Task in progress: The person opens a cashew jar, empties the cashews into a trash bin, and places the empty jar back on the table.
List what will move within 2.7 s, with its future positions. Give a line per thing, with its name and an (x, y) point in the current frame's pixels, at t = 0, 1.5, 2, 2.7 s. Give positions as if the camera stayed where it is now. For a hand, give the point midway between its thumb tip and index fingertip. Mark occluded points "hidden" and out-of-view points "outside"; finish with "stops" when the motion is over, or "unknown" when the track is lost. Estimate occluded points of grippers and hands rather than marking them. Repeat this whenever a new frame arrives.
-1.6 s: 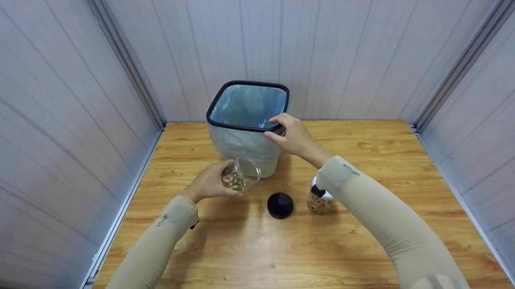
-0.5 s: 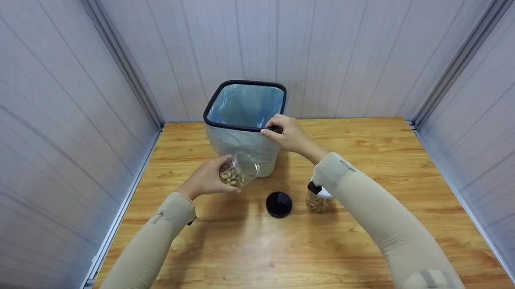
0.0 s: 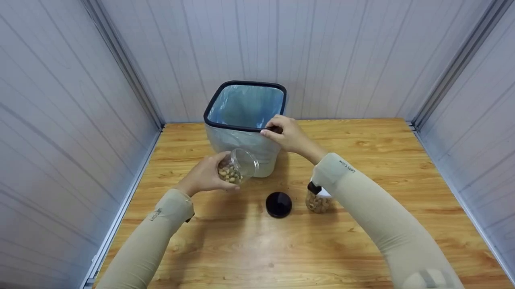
clear lidless plastic jar: (237, 167) (226, 149) (223, 143) (220, 135)
left hand: (236, 170) (224, 154) (223, 148) (219, 140)

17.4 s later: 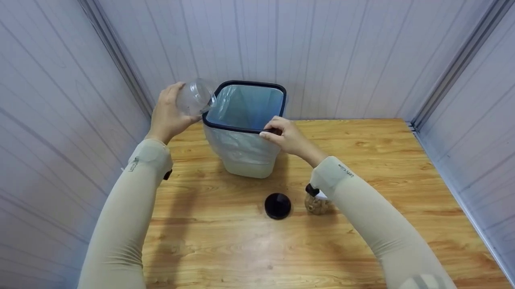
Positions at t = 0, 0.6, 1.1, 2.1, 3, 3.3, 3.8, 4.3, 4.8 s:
clear lidless plastic jar: (196, 98) (187, 103) (183, 108) (178, 125) (183, 142) (189, 151) (192, 159) (195, 166) (196, 171)
left hand: (191, 99) (182, 105) (178, 110) (175, 126) (182, 143) (186, 150) (188, 160) (192, 166) (193, 170)

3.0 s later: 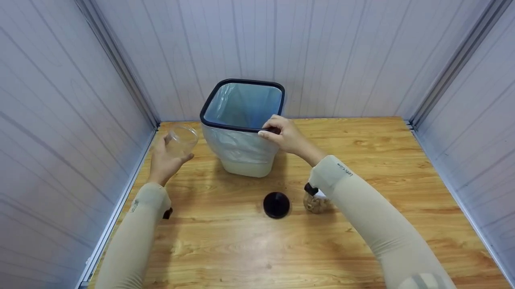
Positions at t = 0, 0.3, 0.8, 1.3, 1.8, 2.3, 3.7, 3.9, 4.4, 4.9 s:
clear lidless plastic jar: (181, 141) (186, 150) (190, 158) (193, 165) (194, 170) (195, 174) (187, 181) stops
left hand: (180, 142) (184, 149) (186, 159) (190, 165) (191, 169) (192, 173) (188, 180) (188, 182) stops

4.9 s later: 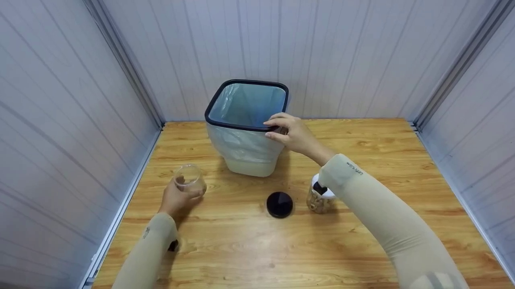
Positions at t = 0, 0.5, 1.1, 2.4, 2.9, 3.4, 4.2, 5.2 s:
right hand: (262, 128) (272, 125) (282, 126) (302, 140) (306, 148) (308, 159) (310, 173) (315, 185)

